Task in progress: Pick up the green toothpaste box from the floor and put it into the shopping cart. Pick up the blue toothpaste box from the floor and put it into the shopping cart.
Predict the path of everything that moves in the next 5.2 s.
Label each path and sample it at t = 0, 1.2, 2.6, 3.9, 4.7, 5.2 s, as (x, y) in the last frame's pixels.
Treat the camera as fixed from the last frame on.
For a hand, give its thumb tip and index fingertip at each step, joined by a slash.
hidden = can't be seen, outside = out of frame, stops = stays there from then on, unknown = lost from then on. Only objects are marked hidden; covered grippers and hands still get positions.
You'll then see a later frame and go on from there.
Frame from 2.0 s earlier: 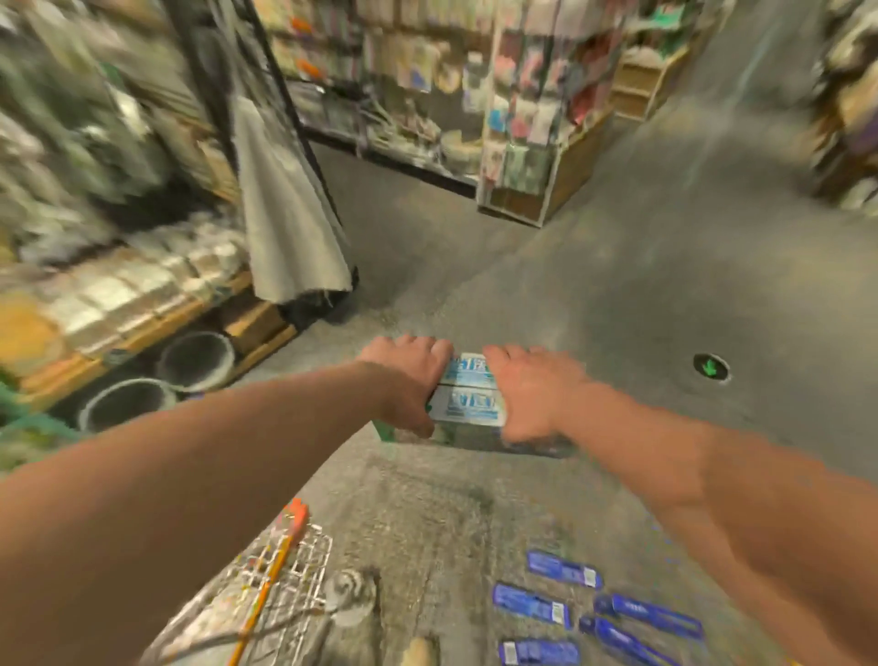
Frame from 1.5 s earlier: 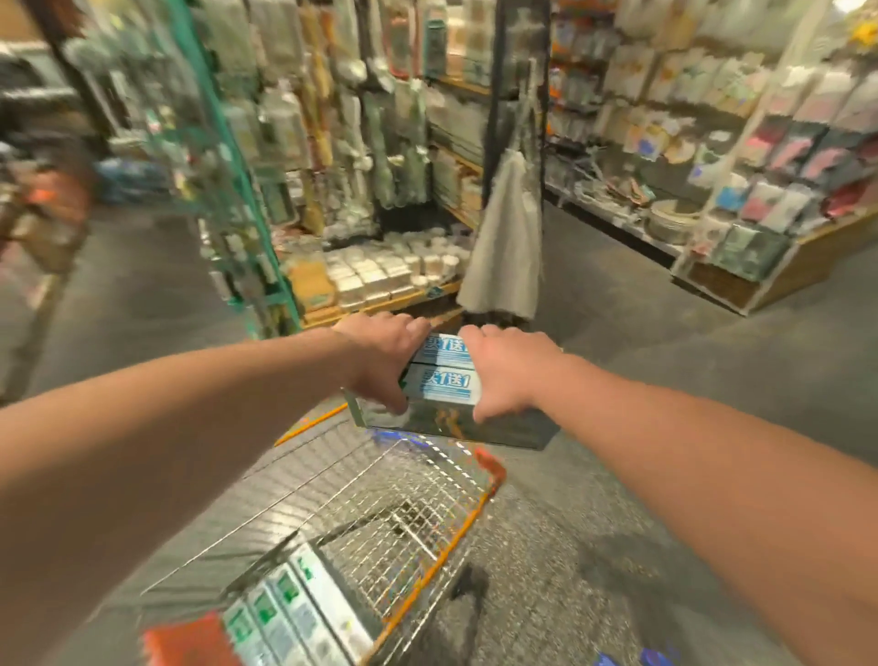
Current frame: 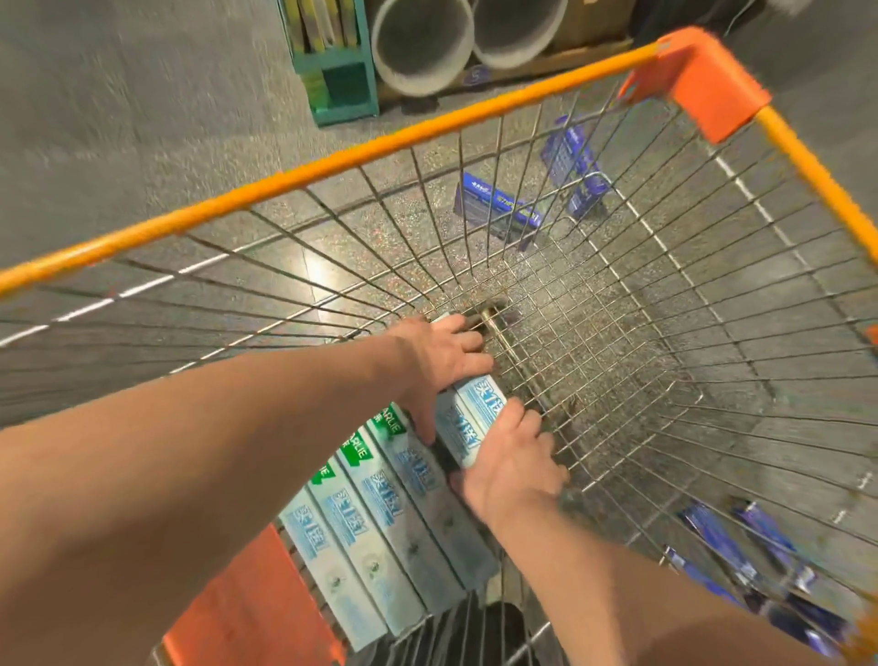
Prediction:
pair of green toothpaste boxes: (471, 420) (512, 546) hidden hidden hidden hidden
left hand: (436, 452)/(487, 367) (574, 494)/(599, 368) outside outside outside outside
right hand: (455, 465)/(516, 403) (564, 486)/(637, 402) outside outside outside outside

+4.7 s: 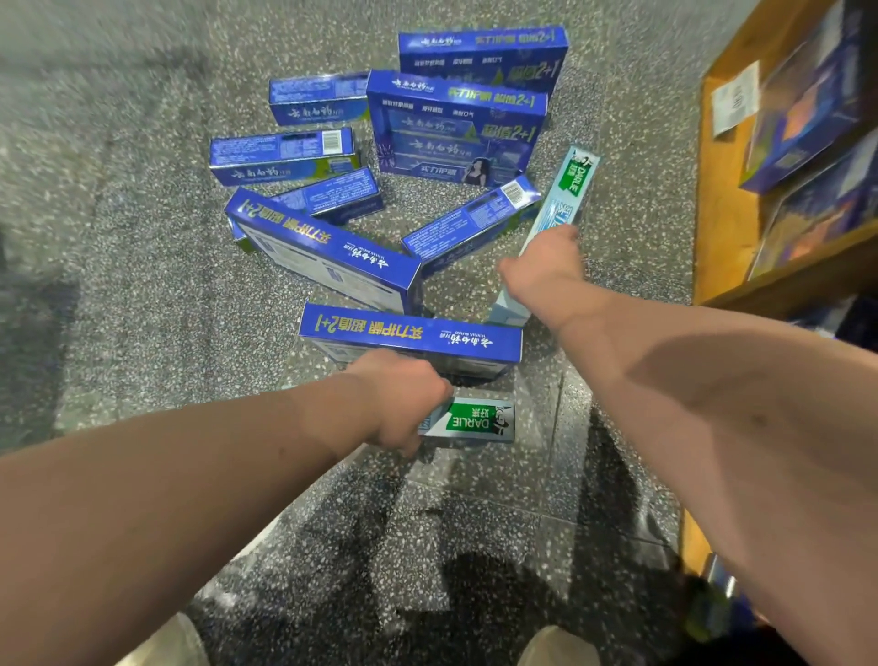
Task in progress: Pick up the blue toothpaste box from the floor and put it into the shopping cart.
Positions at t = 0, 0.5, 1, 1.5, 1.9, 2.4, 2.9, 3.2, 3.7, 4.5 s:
green Darlie toothpaste box: (428, 417) (432, 387) (378, 401) (347, 490) (389, 493) (375, 488) (369, 484) (382, 480) (364, 476) hidden
green Darlie toothpaste box: (549, 233) (613, 313) (602, 491) (495, 487) (444, 475) (413, 471) (391, 439) (400, 435) (385, 428) hidden
left hand: (419, 431)/(431, 401) (429, 404)/(443, 366) (404, 411)/(414, 381) (389, 465)/(371, 401) (403, 456)/(386, 440) (409, 435)/(373, 377) (314, 493)/(377, 402) (321, 491)/(358, 406) (325, 492)/(348, 398) unknown
right hand: (509, 255)/(577, 230) (601, 335)/(641, 328) (640, 509)/(671, 489) (498, 567)/(514, 489) (433, 551)/(448, 472) (365, 522)/(439, 445) (409, 527)/(397, 410) (432, 527)/(446, 413) (381, 515)/(415, 423) unknown

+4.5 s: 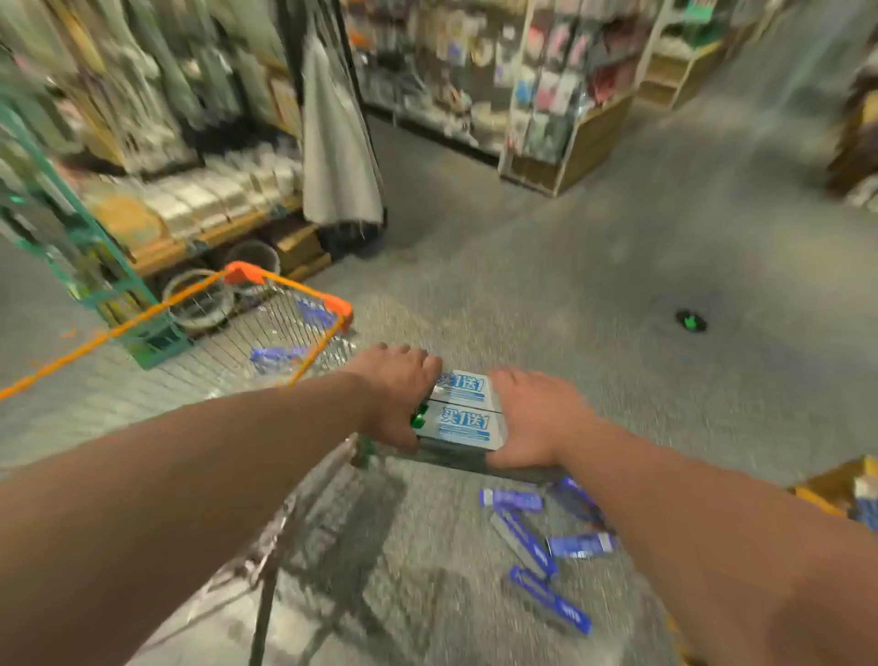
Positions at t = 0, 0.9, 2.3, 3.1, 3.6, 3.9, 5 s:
green Darlie toothpaste box: (456, 433) (210, 265) (265, 401) (261, 407) (257, 397) (245, 376) hidden
green Darlie toothpaste box: (464, 390) (213, 241) (276, 386) (269, 389) (267, 381) (256, 364) hidden
left hand: (423, 443)/(432, 374) (188, 283)/(195, 232) (240, 403)/(267, 363) (251, 390)/(257, 366) (257, 368)/(250, 352) (245, 336)/(236, 321) (542, 385)/(537, 350)
right hand: (481, 456)/(491, 388) (226, 285)/(239, 245) (283, 403)/(293, 387) (271, 402)/(288, 384) (257, 388)/(281, 375) (248, 340)/(276, 326) (583, 385)/(606, 363)

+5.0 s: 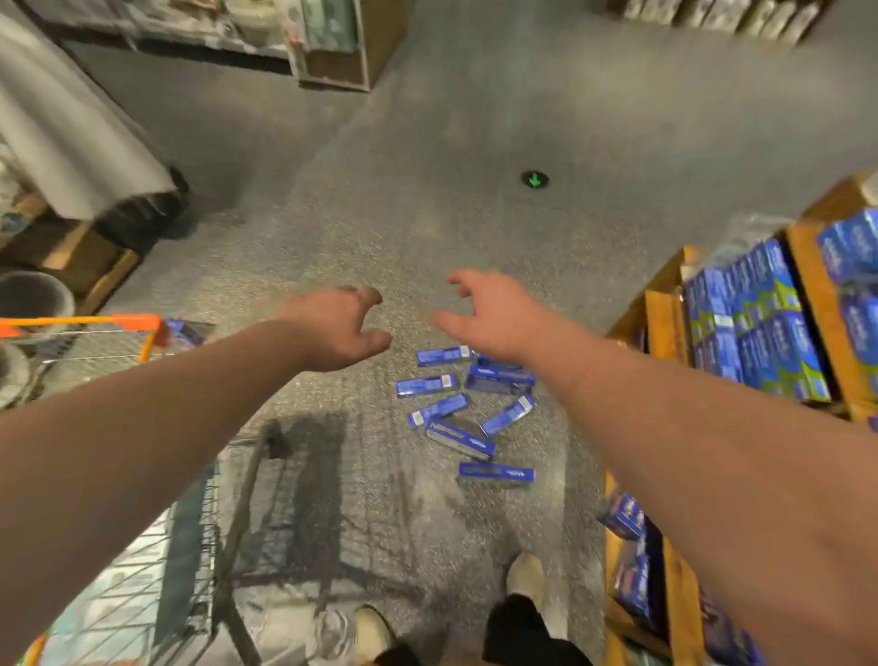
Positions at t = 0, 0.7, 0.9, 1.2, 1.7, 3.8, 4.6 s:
large blue toothpaste box: (460, 439) (460, 439) (460, 439) (466, 444) (474, 451) (471, 440) (477, 440)
large blue toothpaste box: (495, 474) (495, 474) (495, 474) (495, 474) (493, 479) (479, 461) (475, 454)
left hand: (394, 333)/(378, 293) (488, 433)/(480, 414) (476, 447)/(470, 428) (465, 453)/(469, 436) (478, 454)/(474, 447) (478, 436)/(451, 437) (462, 455)/(464, 434)
right hand: (432, 317)/(450, 280) (504, 425)/(510, 408) (489, 442)/(496, 426) (491, 454)/(497, 433) (512, 495)/(511, 444) (479, 473)/(487, 449) (487, 467)/(491, 438)

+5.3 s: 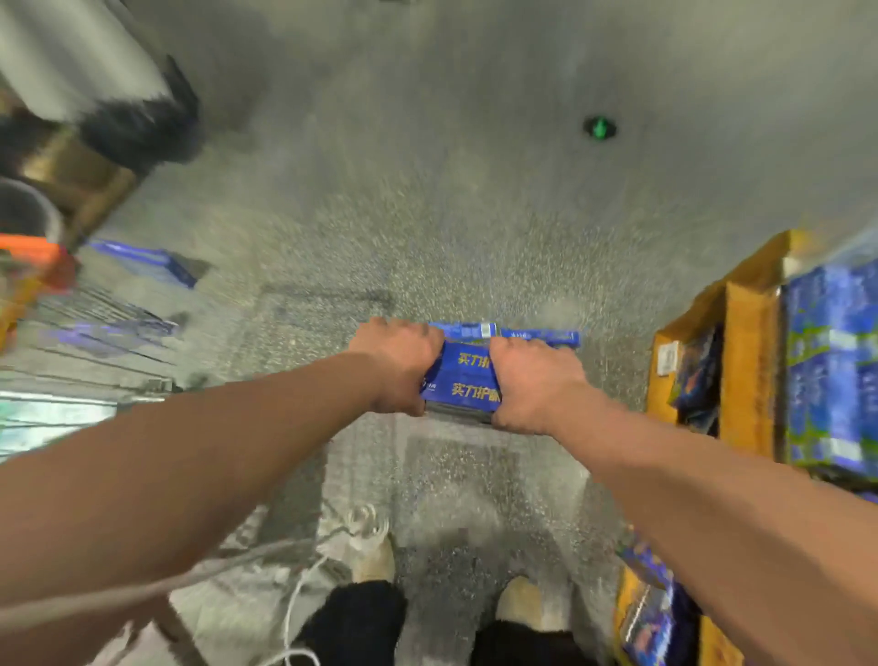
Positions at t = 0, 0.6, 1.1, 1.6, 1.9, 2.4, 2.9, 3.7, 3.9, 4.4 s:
large blue toothpaste box: (466, 360) outside outside outside (84, 344) (115, 367) (112, 374) (97, 367) stops
large blue toothpaste box: (461, 395) outside outside outside (39, 358) (72, 382) stops
left hand: (424, 403)/(428, 355) outside outside outside outside outside/(16, 336) (8, 376)/(25, 342) outside outside outside
right hand: (492, 409)/(497, 356) outside outside outside (18, 358)/(24, 312) (55, 384)/(54, 343) (50, 392)/(61, 351) outside outside outside

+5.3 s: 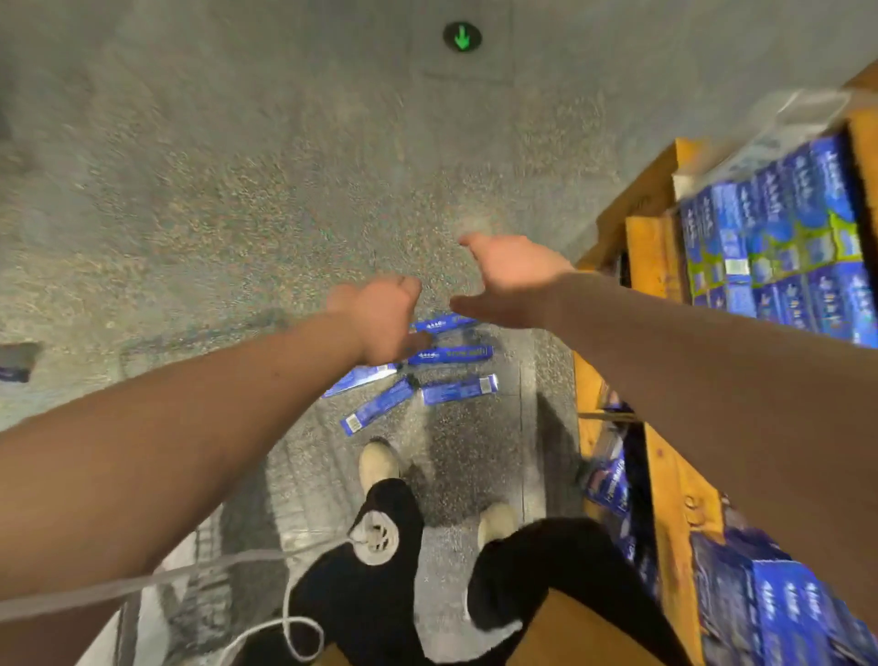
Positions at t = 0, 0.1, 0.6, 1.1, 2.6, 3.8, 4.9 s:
large blue toothpaste box: (450, 356) (450, 356) (450, 356) (448, 356) (456, 344) hidden outside
large blue toothpaste box: (446, 324) (446, 324) (452, 323) (450, 324) (456, 324) hidden outside
left hand: (430, 337)/(407, 299) (437, 331)/(415, 305) (443, 359)/(432, 317) (434, 367)/(440, 318) (438, 350)/(440, 324) unknown
right hand: (452, 300)/(467, 242) (458, 299)/(469, 246) (466, 344)/(469, 302) (480, 328)/(467, 305) (472, 348)/(469, 320) unknown

